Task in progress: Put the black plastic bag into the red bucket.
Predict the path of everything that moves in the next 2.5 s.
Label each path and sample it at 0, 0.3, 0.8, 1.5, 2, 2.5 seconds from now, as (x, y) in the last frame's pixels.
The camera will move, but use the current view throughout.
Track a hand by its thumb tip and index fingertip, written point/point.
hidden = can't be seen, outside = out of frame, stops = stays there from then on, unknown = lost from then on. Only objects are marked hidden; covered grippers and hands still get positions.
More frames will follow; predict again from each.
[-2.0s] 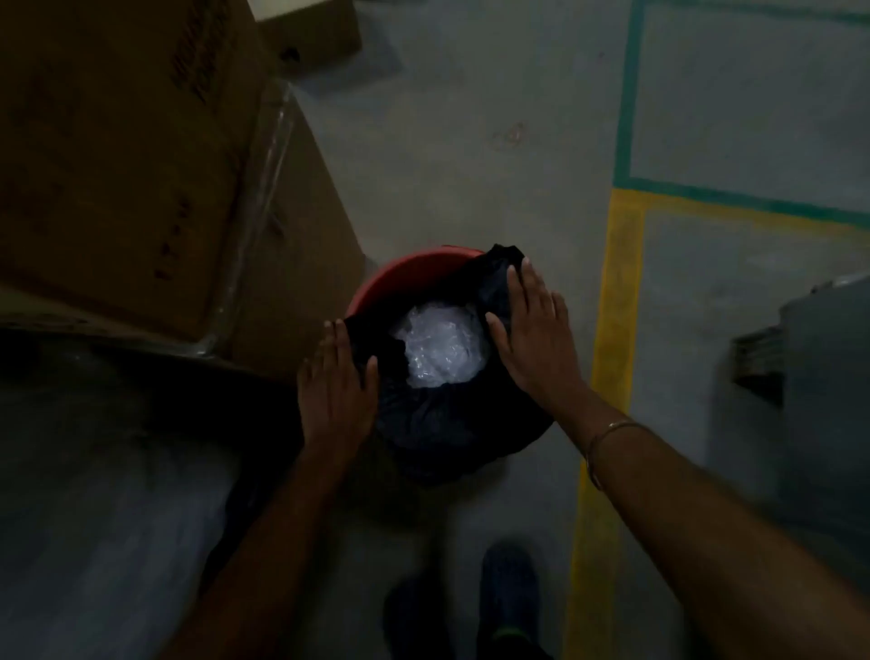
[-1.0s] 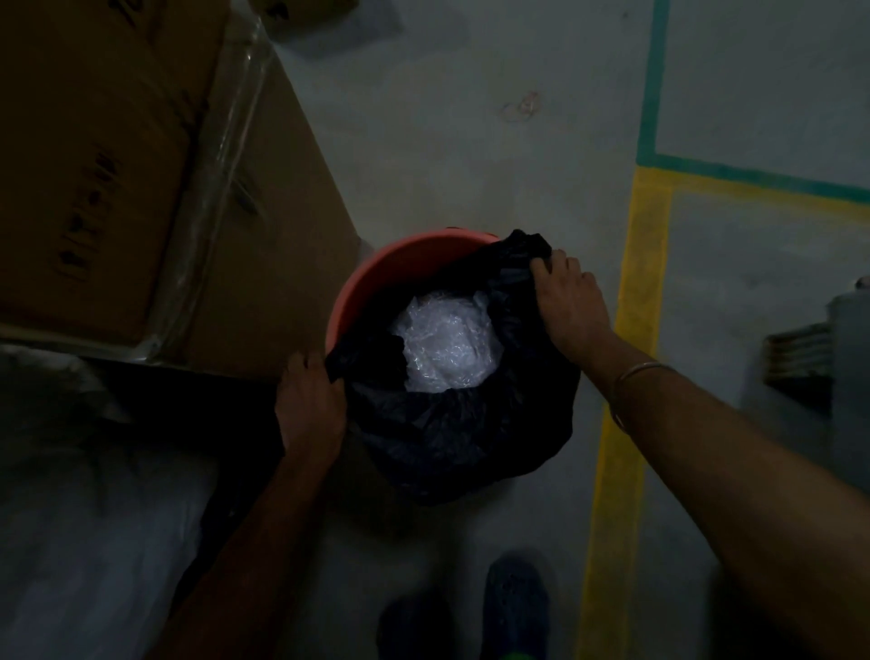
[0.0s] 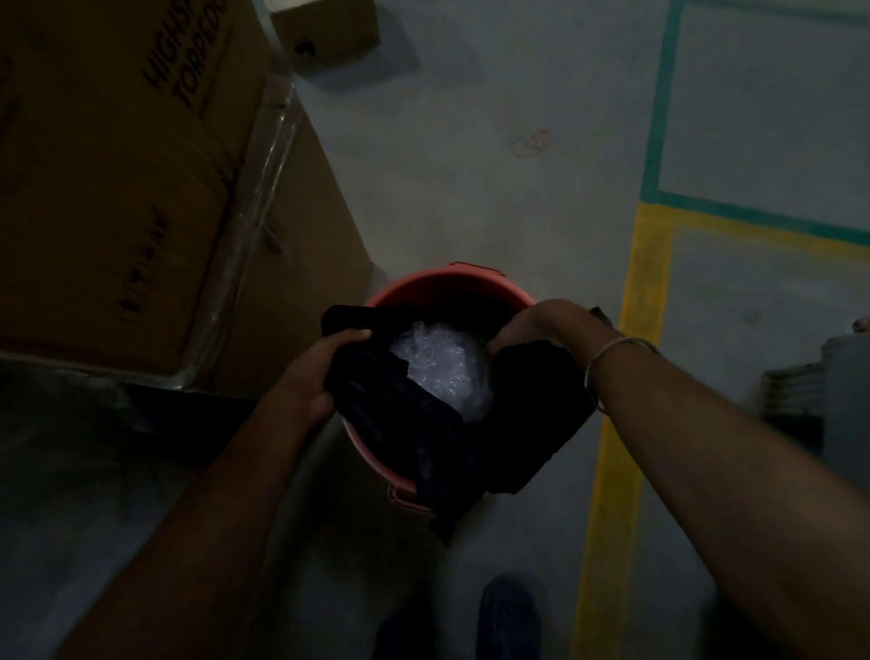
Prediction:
black plastic bag with trash: (455, 401) (444, 399) (454, 383) stops
left hand: (374, 340)/(389, 343) (375, 311)/(389, 320) (371, 301)/(376, 303) (413, 296)/(409, 280) (404, 304)/(352, 285) (377, 303)/(375, 303)
right hand: (479, 351)/(503, 348) (464, 304)/(469, 303) (469, 265)/(467, 281) (434, 285)/(439, 277) (464, 312)/(456, 298) (512, 333)/(509, 343)

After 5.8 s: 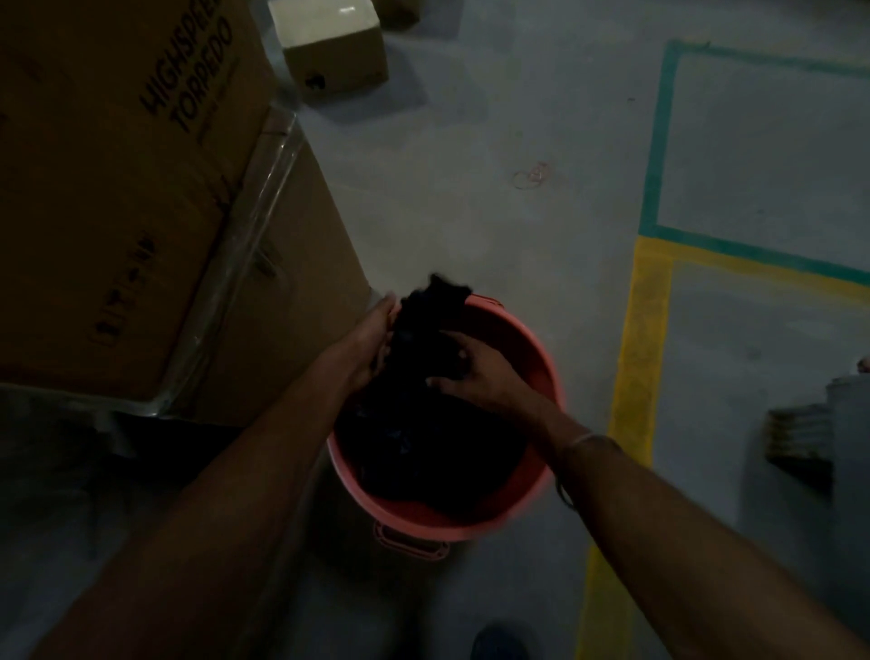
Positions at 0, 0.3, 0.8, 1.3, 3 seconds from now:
black plastic bag with trash: (424, 415) (429, 418) (450, 408) (446, 399) (436, 413)
left hand: (398, 296)/(431, 315) (382, 301)/(410, 316) (422, 435)/(427, 447) (454, 441)/(438, 432) (391, 303)/(395, 301)
right hand: (429, 380)/(440, 334) (429, 368)/(427, 346) (460, 326)/(463, 324) (456, 333)/(447, 319) (420, 478)/(405, 443)

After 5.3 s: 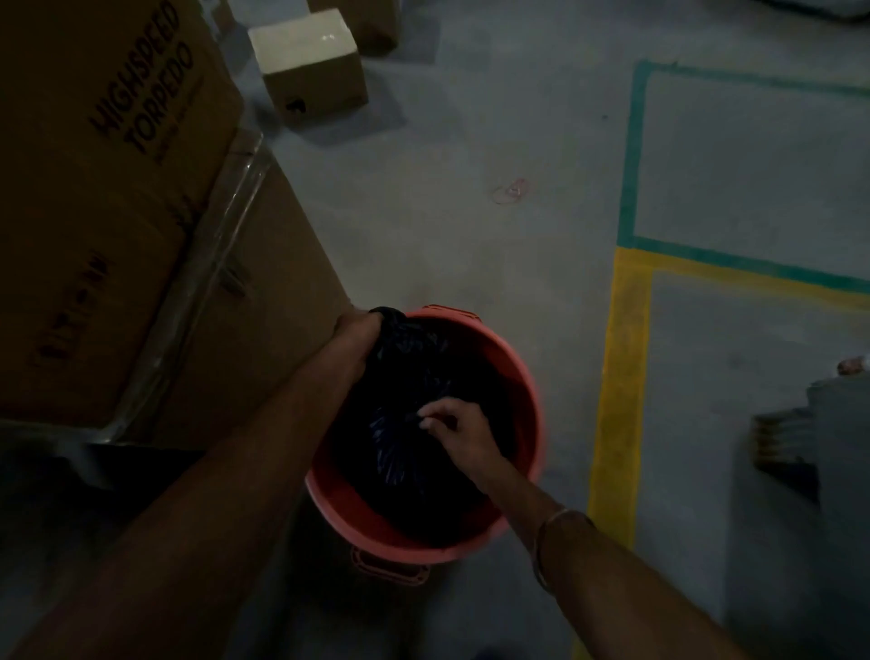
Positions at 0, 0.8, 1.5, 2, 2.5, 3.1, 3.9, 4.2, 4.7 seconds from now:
black plastic bag with trash: (415, 433) (411, 441) (427, 436) (419, 445) (431, 440) (427, 439) (410, 445) stops
left hand: (386, 319)/(382, 322) (399, 299)/(414, 318) (387, 421)/(385, 422) (366, 381)/(366, 394) (370, 375)/(362, 381) (360, 374)/(351, 378) (361, 371)/(358, 368) (369, 358)/(368, 352) (322, 337)/(341, 358)
right hand: (432, 416)/(427, 414) (406, 383)/(413, 361) (454, 343)/(452, 349) (462, 462)/(452, 443) (488, 411)/(484, 400) (463, 341)/(463, 324) (445, 421)/(445, 368) (407, 390)/(403, 364) (409, 381)/(409, 380)

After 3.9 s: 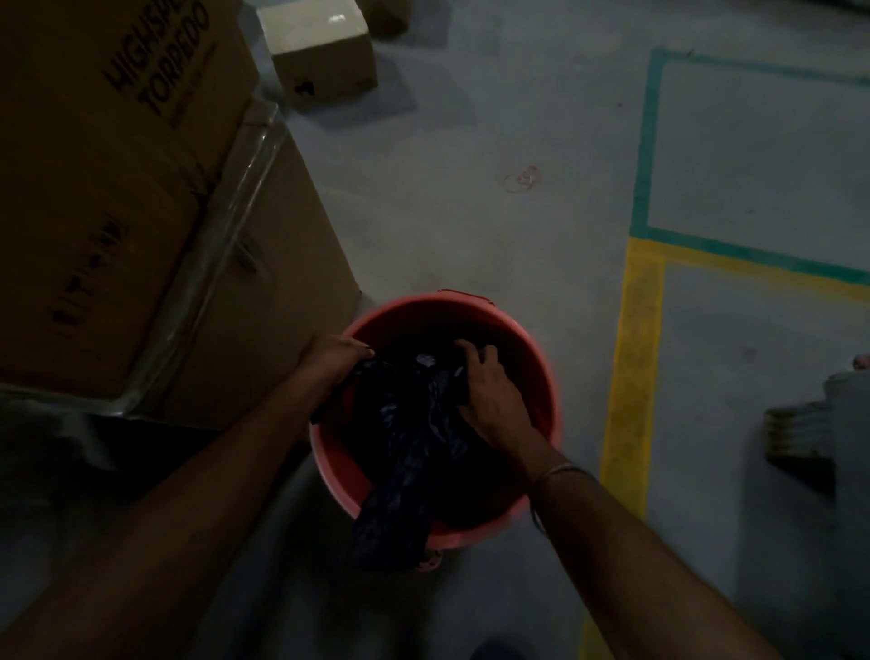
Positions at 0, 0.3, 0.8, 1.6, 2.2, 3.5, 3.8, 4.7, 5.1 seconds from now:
left hand: (375, 353)/(371, 350) (384, 340)/(382, 333) (337, 316)/(355, 338) (369, 437)/(371, 433) (367, 419)/(380, 409) (361, 304)/(365, 305) (359, 318)/(369, 303) (387, 418)/(379, 421) (352, 386)/(357, 387)
right hand: (460, 405)/(460, 352) (423, 372)/(417, 346) (424, 363)/(423, 363) (445, 358)/(453, 362) (457, 342)/(449, 350) (458, 387)/(443, 383) (428, 369)/(433, 347) (450, 346)/(456, 353) (480, 359)/(478, 358)

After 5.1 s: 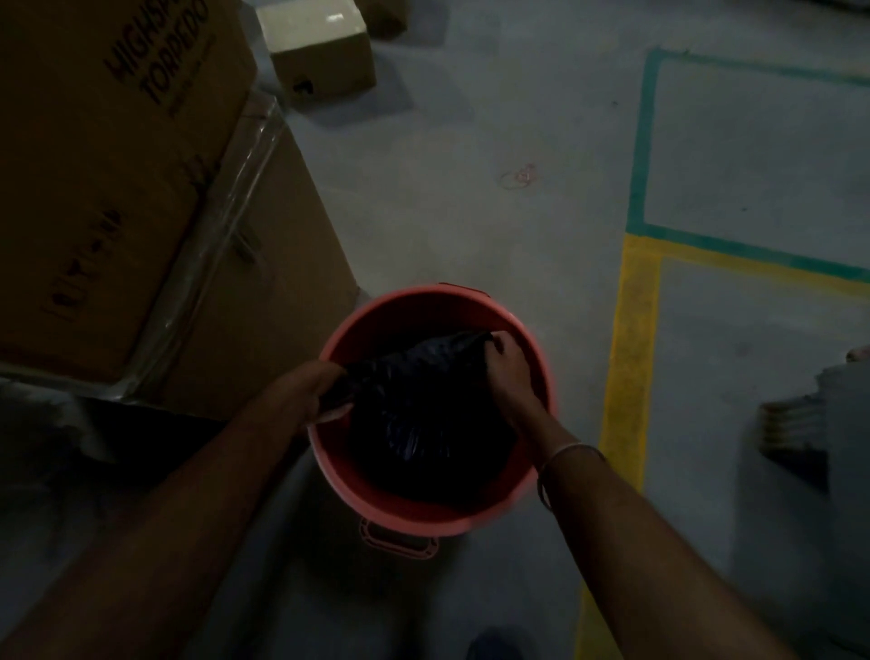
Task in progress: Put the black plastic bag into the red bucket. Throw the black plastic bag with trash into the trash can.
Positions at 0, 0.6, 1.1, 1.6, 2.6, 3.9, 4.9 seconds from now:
left hand: (349, 376)/(354, 377) (403, 337)/(413, 332) (415, 375)/(417, 354) (427, 366)/(396, 352) unknown
right hand: (476, 350)/(474, 349) (422, 387)/(444, 367) (425, 401)/(434, 360) (444, 379)/(443, 378) unknown

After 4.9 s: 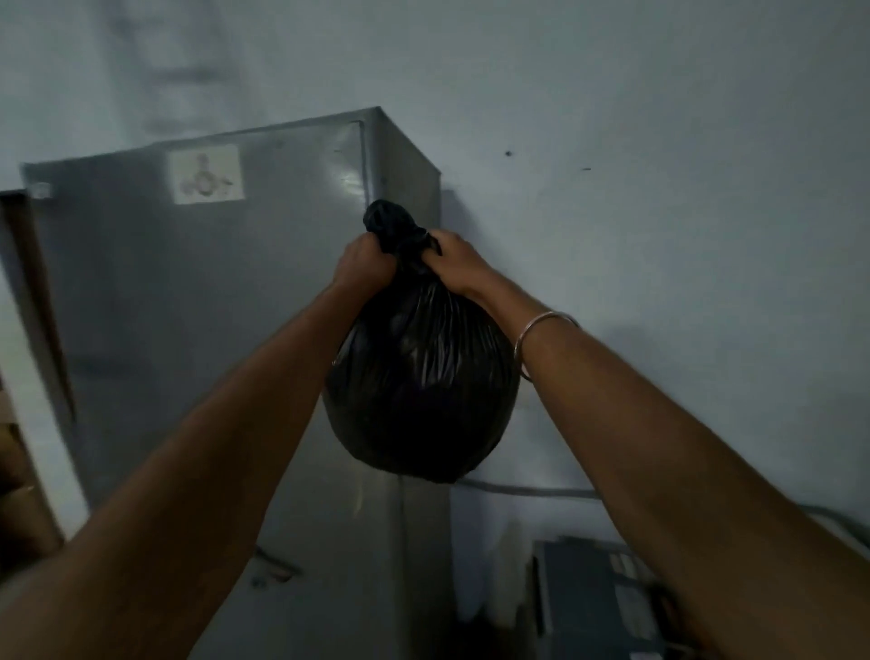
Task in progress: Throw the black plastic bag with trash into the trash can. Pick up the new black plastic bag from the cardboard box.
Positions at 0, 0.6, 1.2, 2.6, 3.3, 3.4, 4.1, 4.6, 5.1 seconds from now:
black plastic bag with trash: (421, 374) (676, 387) (829, 474) outside outside outside outside outside outside
left hand: (386, 257)/(382, 259) (640, 288)/(637, 289) (803, 367)/(806, 368) outside outside outside outside outside (820, 509)/(804, 475)
right hand: (418, 251)/(415, 256) (683, 283)/(692, 291) outside outside outside outside outside outside outside

